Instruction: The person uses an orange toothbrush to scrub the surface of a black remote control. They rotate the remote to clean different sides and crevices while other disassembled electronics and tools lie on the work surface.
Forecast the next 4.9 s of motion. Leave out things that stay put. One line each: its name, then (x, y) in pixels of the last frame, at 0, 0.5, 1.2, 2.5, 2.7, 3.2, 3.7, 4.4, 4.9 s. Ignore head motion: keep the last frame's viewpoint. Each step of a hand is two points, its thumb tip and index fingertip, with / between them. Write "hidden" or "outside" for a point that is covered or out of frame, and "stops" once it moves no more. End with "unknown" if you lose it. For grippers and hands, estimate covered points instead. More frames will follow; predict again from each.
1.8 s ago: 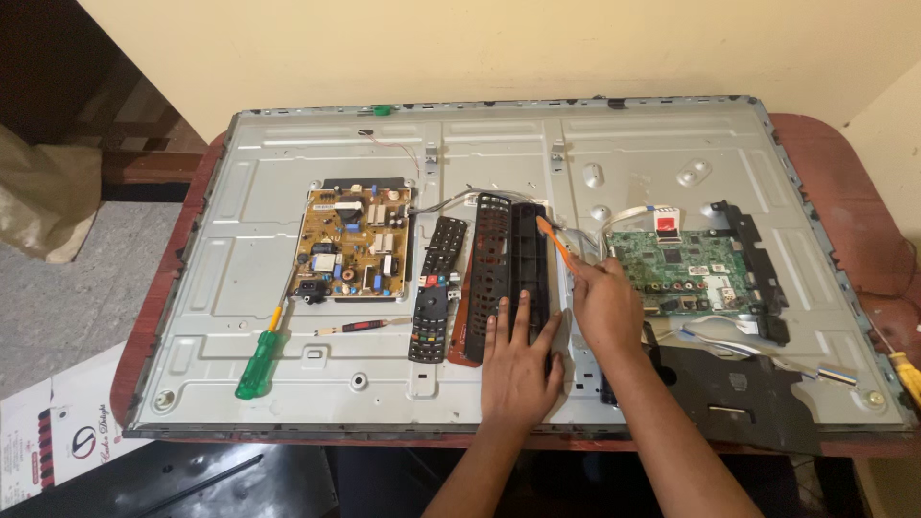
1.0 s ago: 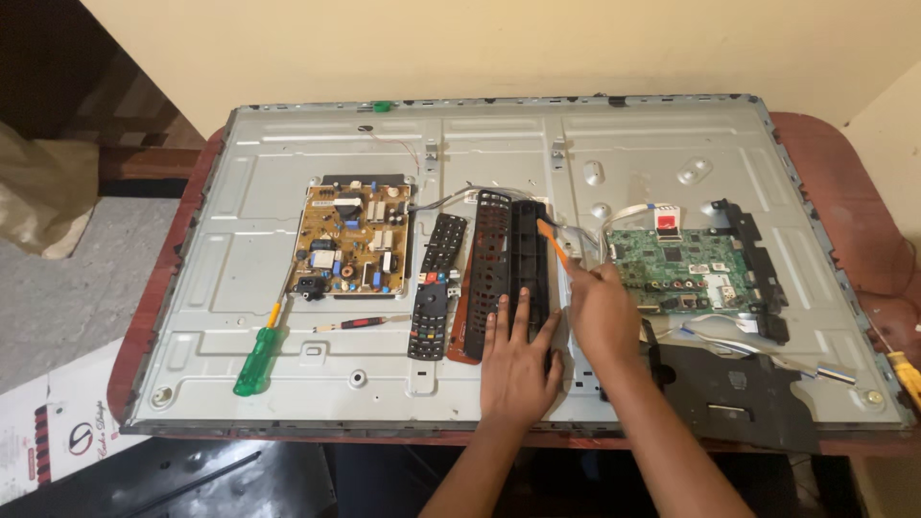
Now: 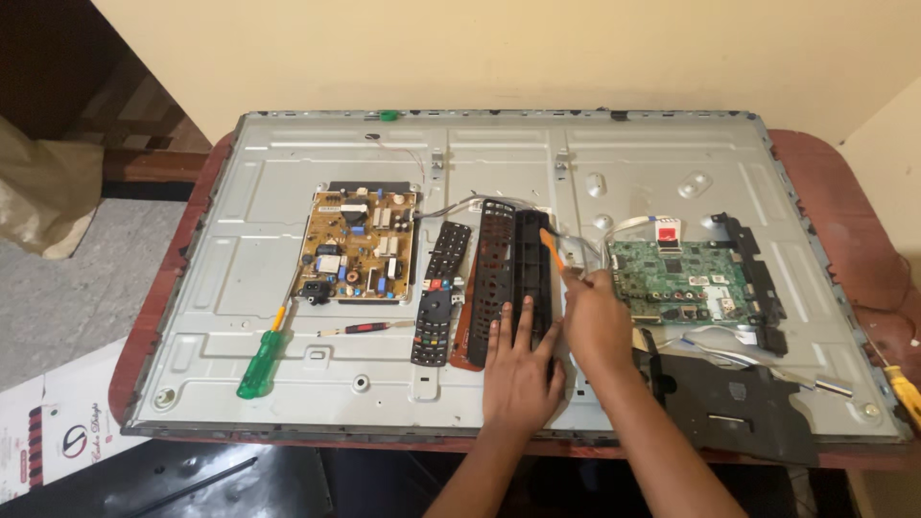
orange toothbrush: (558, 263) (554, 266) (557, 252) (540, 258) (542, 264) (544, 267) (549, 270) (586, 248) (556, 305)
left hand: (557, 364)/(553, 320) (561, 365)/(555, 318) (555, 366)/(551, 322) (556, 367)/(551, 330) (554, 369)/(550, 327) (555, 368)/(551, 321) (552, 367)/(553, 323) (550, 367)/(541, 311) (492, 321)/(511, 288)
right hand: (572, 295)/(564, 273) (564, 312)/(562, 281) (567, 284)/(560, 256) (558, 290)/(545, 261) (559, 300)/(549, 270) (556, 298)/(549, 275) (569, 306)/(556, 280) (605, 281)/(597, 255) (588, 333)/(570, 304)

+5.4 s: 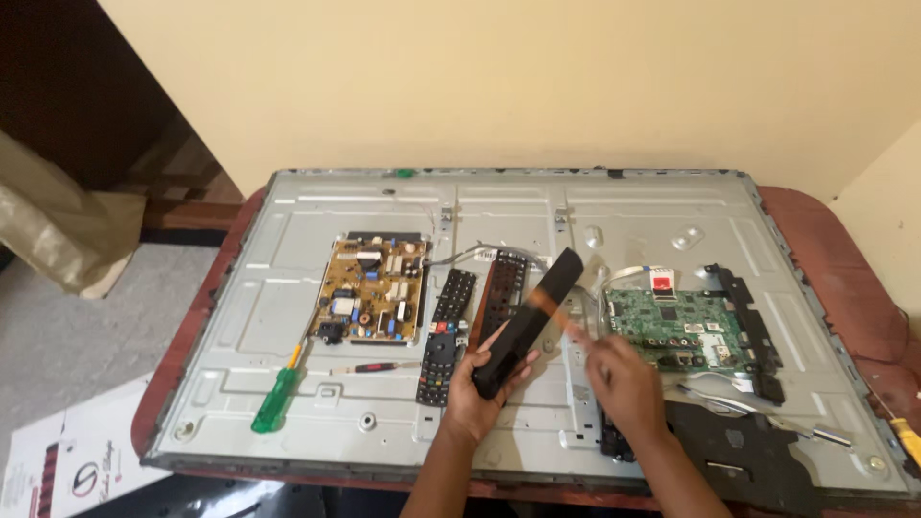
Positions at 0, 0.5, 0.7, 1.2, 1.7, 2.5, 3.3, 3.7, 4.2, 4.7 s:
orange toothbrush: (571, 327) (575, 310) (549, 331) (568, 316) (588, 302) (593, 297) (577, 301) (576, 307) (555, 320) (547, 327)
left hand: (486, 355)/(510, 324) (483, 362)/(517, 329) (476, 354)/(504, 318) (469, 351)/(502, 315) stops
right hand: (587, 354)/(585, 356) (599, 353)/(587, 317) (582, 361)/(561, 335) (596, 351)/(576, 320) (607, 339)/(599, 304) (613, 346)/(599, 305) (602, 347)/(588, 311) (599, 346)/(587, 323) (587, 353)/(568, 328) (586, 359)/(560, 337)

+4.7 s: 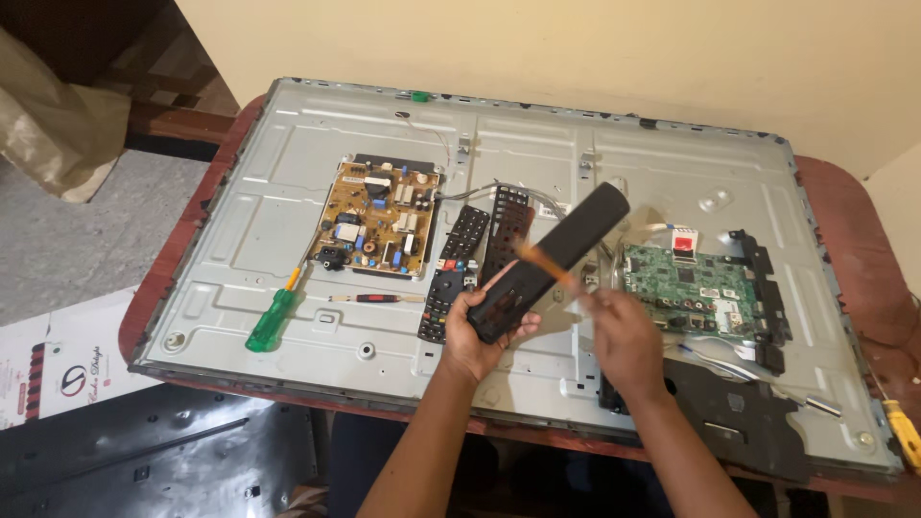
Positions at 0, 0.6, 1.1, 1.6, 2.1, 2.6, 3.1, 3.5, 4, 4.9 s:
orange toothbrush: (566, 279) (630, 250) (575, 276) (586, 273) (611, 261) (564, 299) (597, 275) (609, 264) (586, 271) (553, 325)
black remote control back shell: (548, 263) (548, 260) (544, 256) (541, 258) (540, 257) (539, 257) (553, 267) (555, 272) (549, 268) (530, 248)
left hand: (480, 294)/(516, 263) (478, 295)/(515, 263) (476, 295)/(510, 261) (477, 294)/(509, 258) (477, 295)/(508, 258) (475, 294)/(507, 256) (478, 297)/(514, 264) (480, 298)/(518, 267) (480, 301)/(517, 266) (481, 295)/(498, 253)
right hand: (602, 315)/(579, 291) (641, 300)/(640, 259) (609, 314)/(590, 281) (608, 314)/(596, 277) (631, 303)/(622, 265) (602, 319)/(582, 297) (625, 308)/(606, 274) (628, 304)/(619, 286) (612, 312)/(600, 274) (583, 335)/(578, 330)

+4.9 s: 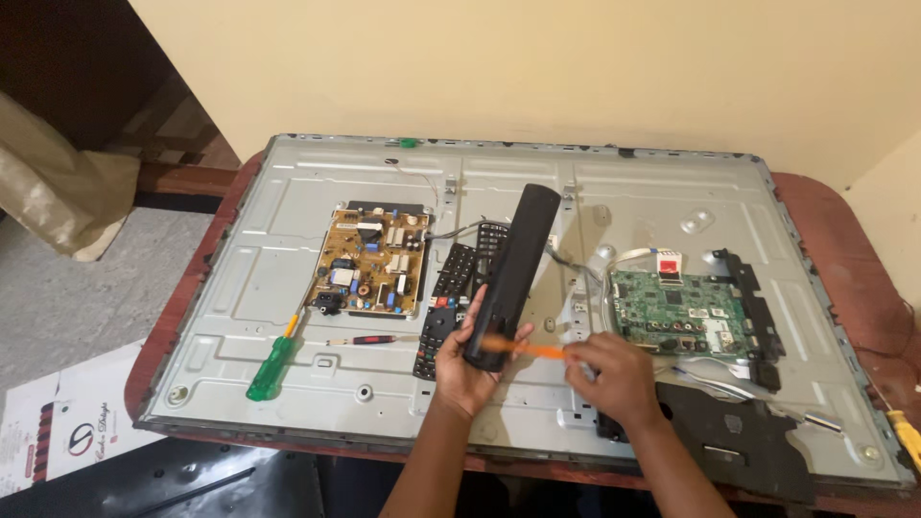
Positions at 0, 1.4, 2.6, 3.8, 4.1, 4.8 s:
orange toothbrush: (541, 351) (615, 274) (638, 273) (566, 297) (559, 304) (524, 366)
black remote control back shell: (514, 276) (553, 296) (552, 299) (522, 280) (523, 281) (512, 279)
left hand: (468, 326)/(484, 283) (503, 327)/(521, 311) (503, 330)/(521, 314) (484, 315)/(499, 296) (485, 317)/(503, 295) (461, 312)/(493, 299)
right hand: (571, 360)/(566, 354) (631, 327)/(630, 282) (641, 314)/(648, 280) (595, 336)/(576, 310) (589, 339)/(570, 309) (564, 380)/(537, 359)

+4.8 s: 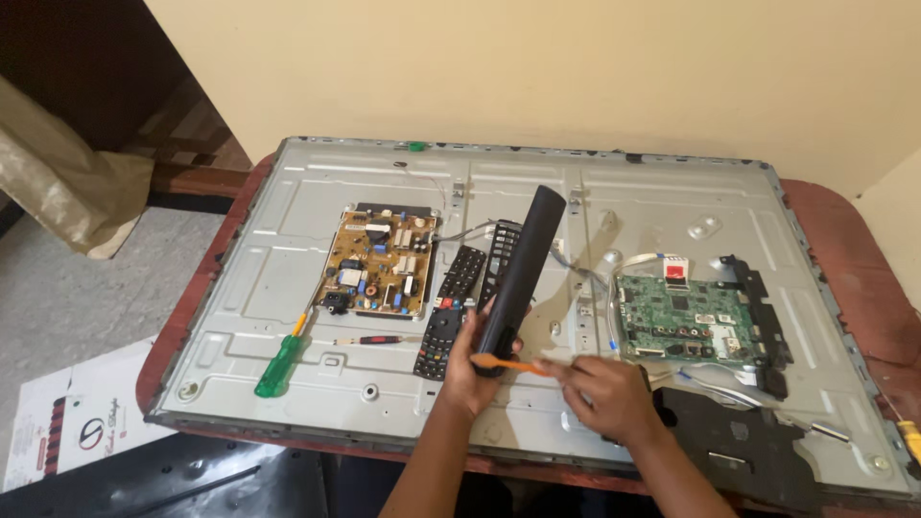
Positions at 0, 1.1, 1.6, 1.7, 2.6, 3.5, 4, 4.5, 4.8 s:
orange toothbrush: (530, 367) (550, 360) (579, 321) (588, 314) (572, 307) (585, 295) (577, 300) (588, 286) (586, 290)
black remote control back shell: (520, 281) (516, 280) (535, 296) (540, 295) (541, 293) (540, 296) (532, 297) (544, 307) (547, 308)
left hand: (468, 312)/(501, 299) (479, 314)/(499, 292) (493, 319)/(513, 300) (496, 320)/(514, 300) (499, 322)/(515, 300) (501, 325)/(520, 303) (549, 354)/(525, 303) (554, 340)/(532, 305) (522, 315)/(547, 303)
right hand: (569, 381)/(543, 360) (569, 355)/(574, 355) (598, 325)/(596, 332) (608, 322)/(603, 328) (604, 342)/(583, 306) (611, 335)/(585, 298) (602, 340)/(588, 300) stops

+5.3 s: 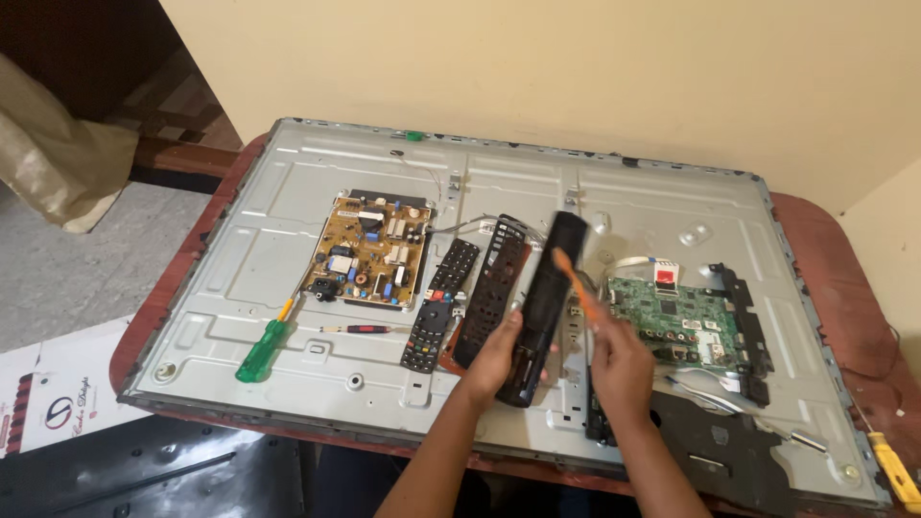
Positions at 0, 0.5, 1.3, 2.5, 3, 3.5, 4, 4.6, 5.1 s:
orange toothbrush: (581, 292) (584, 292) (612, 285) (558, 265) (556, 261) (552, 268) (544, 283) (544, 309) (537, 316)
black remote control back shell: (544, 308) (549, 315) (568, 326) (547, 312) (543, 307) (542, 308) (541, 305) stops
left hand: (514, 309)/(546, 322) (520, 313)/(551, 319) (539, 324)/(561, 320) (518, 318)/(537, 308) (514, 316)/(536, 309) (513, 316)/(534, 304) stops
right hand: (600, 333)/(594, 296) (605, 333)/(597, 297) (620, 327)/(621, 296) (553, 306)/(560, 270) (556, 306)/(557, 270) (552, 316)/(555, 281) (548, 335)/(550, 296) (554, 361)/(550, 323) (546, 370)/(543, 333)

